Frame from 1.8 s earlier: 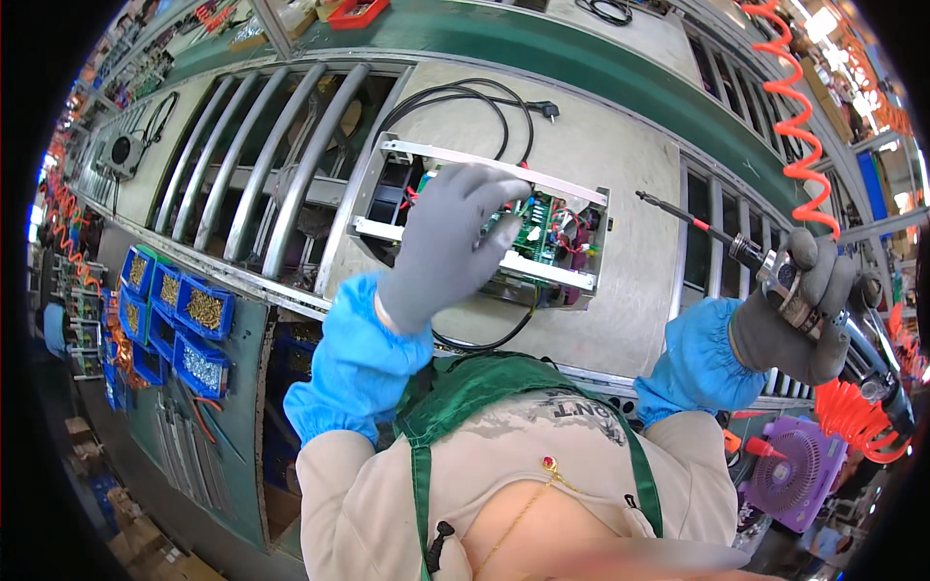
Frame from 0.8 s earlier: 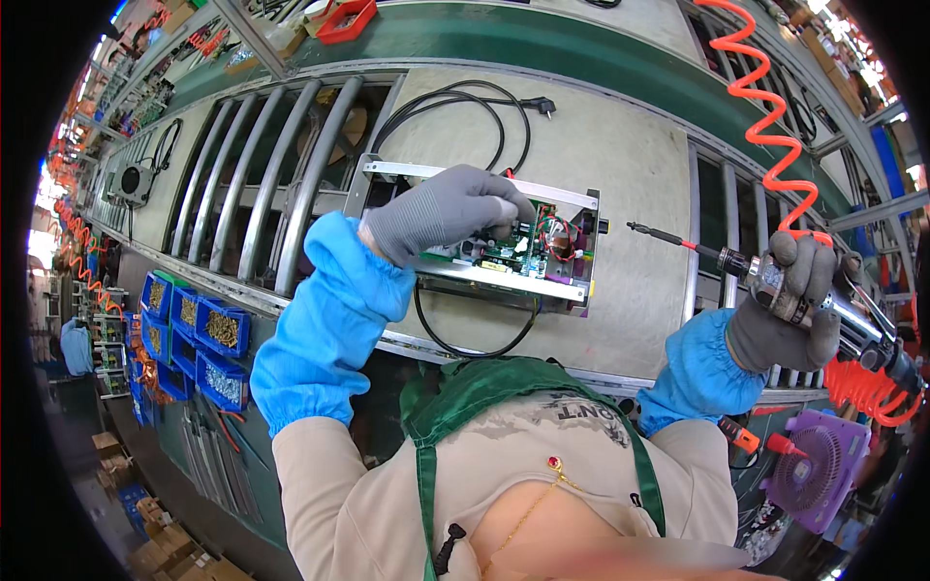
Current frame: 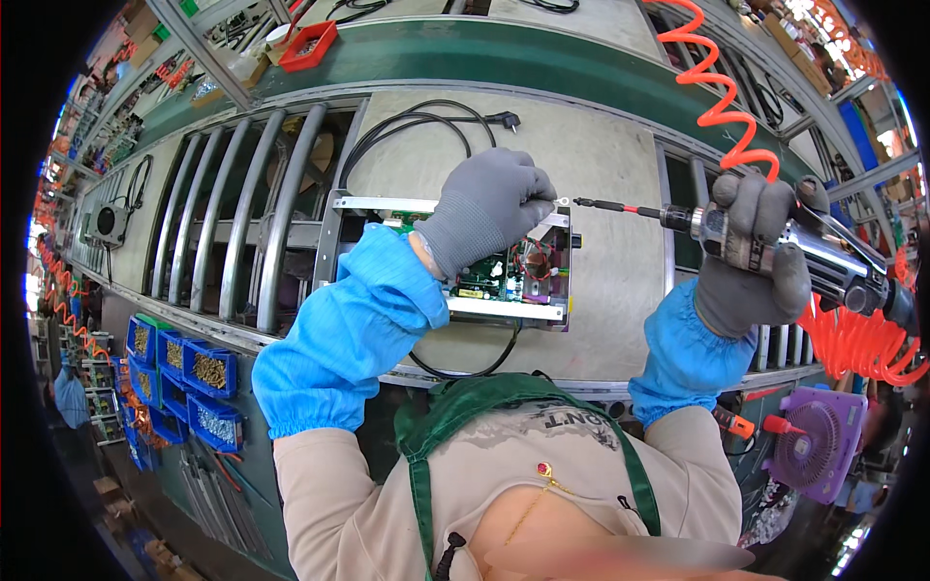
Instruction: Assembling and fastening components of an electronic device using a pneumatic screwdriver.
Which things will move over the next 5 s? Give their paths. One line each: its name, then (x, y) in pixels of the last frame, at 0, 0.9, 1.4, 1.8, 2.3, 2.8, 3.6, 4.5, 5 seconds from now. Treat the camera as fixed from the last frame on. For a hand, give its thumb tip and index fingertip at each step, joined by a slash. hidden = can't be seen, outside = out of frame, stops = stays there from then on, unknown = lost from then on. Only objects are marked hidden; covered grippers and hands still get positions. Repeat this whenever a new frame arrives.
pneumatic screwdriver: (770, 250) (722, 212) (719, 205) (711, 204) (718, 194) (731, 196) (686, 138) (722, 178) (785, 265)
open electronic device chassis with circuit board: (458, 264) (468, 272) (472, 271) (487, 278) (487, 274) (489, 276) (491, 272) (450, 258) (450, 258)
left hand: (542, 207)/(541, 195) (554, 218)/(549, 210) (552, 219)/(553, 211) (554, 233)/(555, 212) (551, 235)/(575, 212) (550, 232)/(574, 210) (562, 222)/(578, 213) (368, 363)/(372, 358) (259, 378)/(252, 377)
right hand: (788, 252)/(813, 163) (661, 201)/(669, 101) (671, 202)/(682, 107) (652, 191)/(663, 98) (674, 203)/(678, 104) (705, 184)/(725, 112) (642, 143)/(640, 73) (765, 190)/(749, 175) (840, 313)/(837, 285)

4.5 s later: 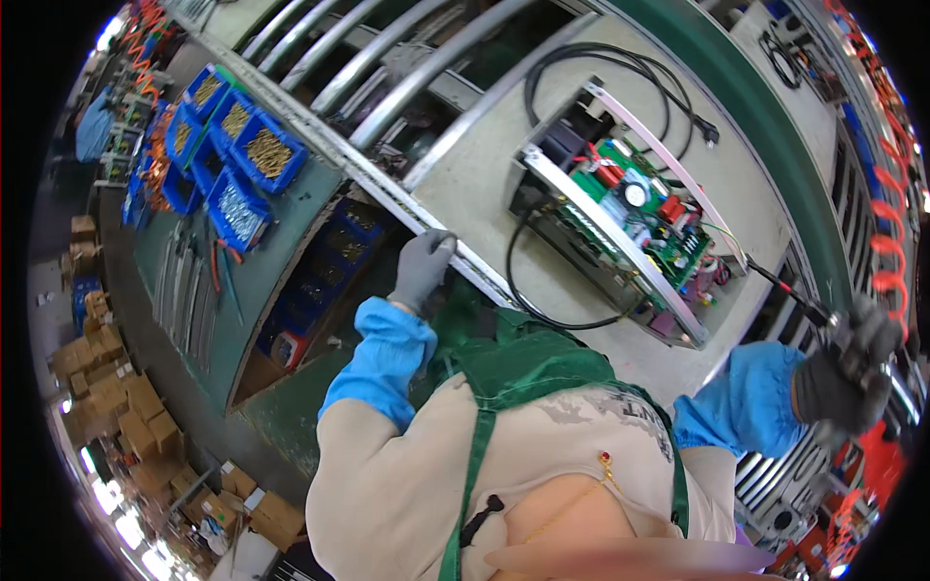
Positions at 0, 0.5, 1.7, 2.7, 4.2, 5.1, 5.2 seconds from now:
pneumatic screwdriver: (865, 349) (851, 429) (795, 507) (764, 507) (748, 525) (729, 300) (732, 305)
left hand: (454, 245)/(457, 242) (316, 190)/(309, 185) (407, 168)/(414, 173) (630, 307)/(641, 319) (617, 327)/(613, 316) (667, 332)/(664, 323) (664, 335)/(664, 323)
right hand: (878, 379)/(876, 362) (853, 481)/(864, 464) (790, 540)/(848, 505) (764, 523)/(822, 483) (752, 534)/(801, 499) (693, 356)/(702, 321) (690, 354)/(699, 320)

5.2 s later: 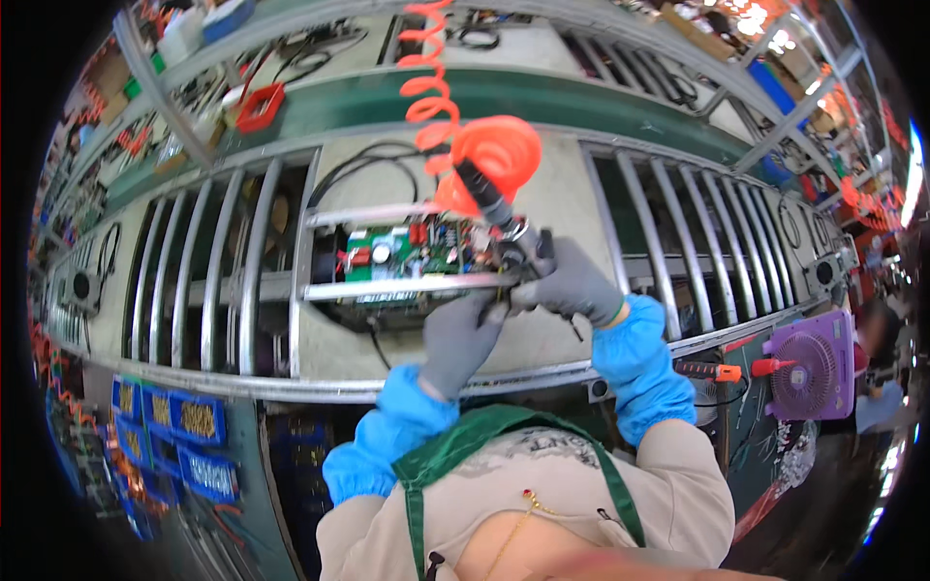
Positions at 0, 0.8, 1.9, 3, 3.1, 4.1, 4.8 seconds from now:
pneumatic screwdriver: (516, 235) (686, 260) (654, 224) (632, 234) (638, 239) (634, 224) (624, 210)
open electronic device chassis with circuit board: (410, 261) (410, 258) (402, 258) (405, 245) (409, 244) (417, 244) (418, 242)
left hand: (502, 305)/(497, 298) (505, 253)/(508, 244) (507, 278)/(512, 270) (507, 298)/(532, 244) (507, 296)/(531, 247) (518, 288)/(528, 261) (520, 277)/(538, 255)
right hand: (522, 296)/(511, 269) (624, 286)/(640, 227) (629, 223)/(642, 147) (570, 238)/(579, 149) (576, 240)/(593, 153) (589, 225)/(610, 149) (581, 207)/(605, 132)

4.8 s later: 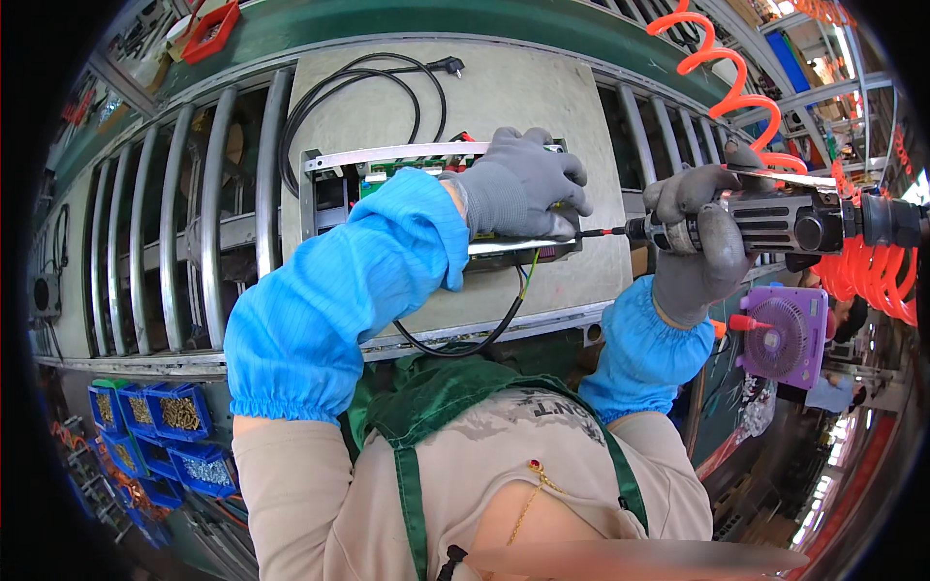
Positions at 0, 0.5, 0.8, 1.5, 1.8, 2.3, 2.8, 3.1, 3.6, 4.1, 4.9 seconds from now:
pneumatic screwdriver: (748, 225) (737, 218) (740, 214) (741, 210) (645, 103) (595, 144) (549, 233) (511, 138) (462, 144) (476, 127) (625, 15)
open electronic device chassis with circuit board: (433, 182) (433, 186) (427, 194) (437, 219) (432, 221) (422, 215) (376, 240) (384, 243) (369, 246) stops
left hand: (562, 233)/(578, 208) (563, 215)/(576, 199) (565, 221)/(586, 187) (327, 271)/(271, 254) (317, 269)/(296, 251) (281, 232)/(277, 213) (336, 127)/(322, 116) (372, 129)/(347, 109) (271, 203)/(249, 181) (234, 406)/(231, 404) (248, 134)/(265, 103)
right hand: (709, 208)/(737, 129) (716, 215)/(721, 132) (712, 211)/(721, 137) (730, 219)/(727, 105) (629, 128)/(598, 77) (592, 201)/(550, 166) (547, 311)/(499, 265) (478, 168)/(481, 126) (425, 193)/(422, 152) (436, 162)/(434, 132) (694, 6)/outside

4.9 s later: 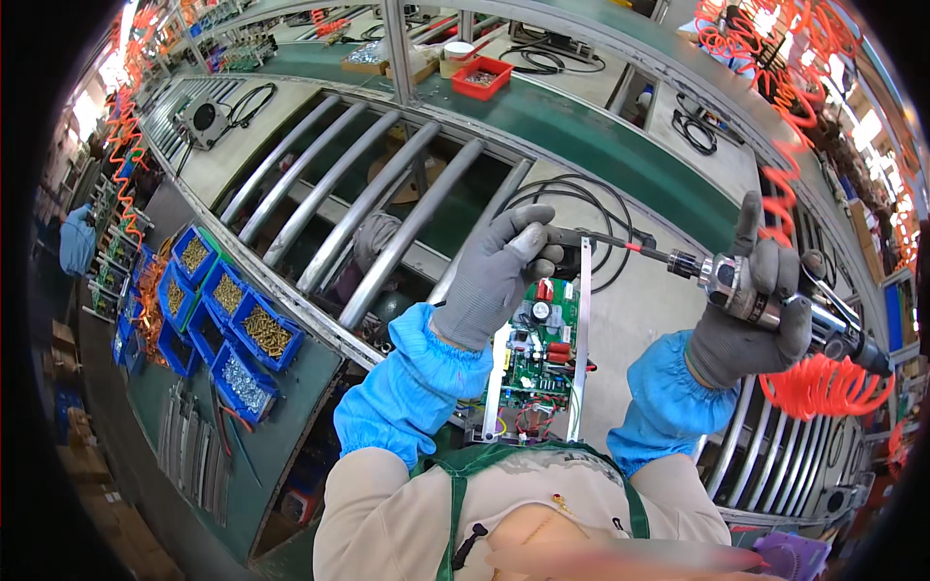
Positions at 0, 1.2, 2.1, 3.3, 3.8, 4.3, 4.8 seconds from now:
pneumatic screwdriver: (770, 302) (764, 294) (735, 250) (688, 171) (674, 167) (714, 224) (662, 164)
left hand: (533, 228)/(548, 213) (565, 236)/(571, 220) (570, 283)/(572, 249) (573, 283)/(572, 257) (574, 284)/(574, 254) (572, 281)/(573, 256) (572, 276)/(574, 251)
right hand: (802, 307)/(811, 255) (786, 301)/(801, 242) (715, 239)/(729, 189) (654, 163)/(658, 140) (639, 159)/(643, 136) (683, 193)/(699, 177) (633, 153)/(630, 144)

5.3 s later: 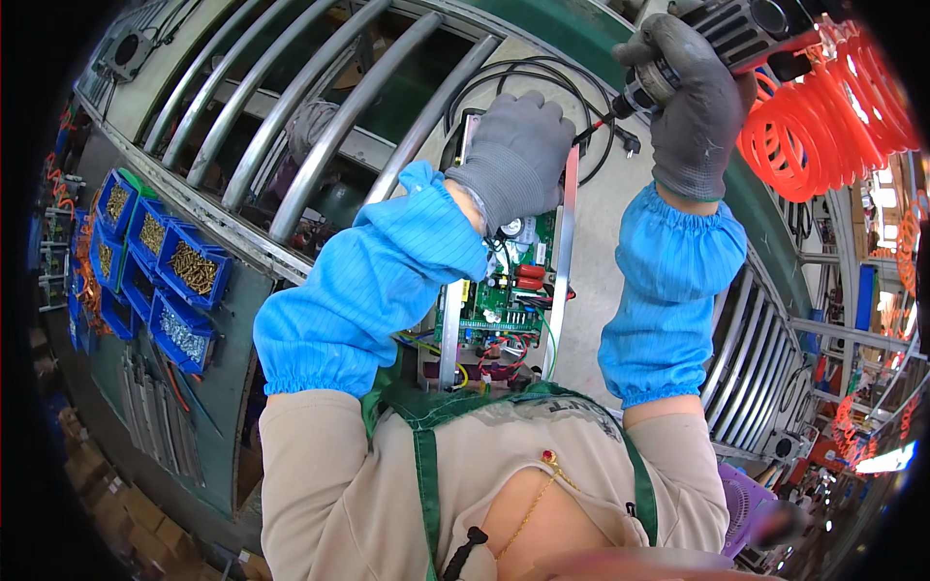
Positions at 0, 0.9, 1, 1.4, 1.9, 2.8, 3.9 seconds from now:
pneumatic screwdriver: (705, 51) (699, 50) (703, 49) (730, 59) (744, 75) (730, 142) (765, 200)
thin teal-handled tool: (201, 405) (201, 405) (201, 405) (201, 405) (201, 405) (201, 405) (199, 384)
left hand: (555, 176)/(555, 141) (346, 270)/(323, 247) (282, 285)/(263, 274) (237, 309)/(232, 307) (248, 243)/(240, 230) (455, 161)/(467, 125) (213, 398)/(213, 399)
right hand: (678, 20)/(659, 13) (674, 18)/outside (685, 19)/outside (700, 27)/(694, 15) (722, 54)/(705, 19) (782, 140)/(766, 62) (800, 197)/(788, 182)

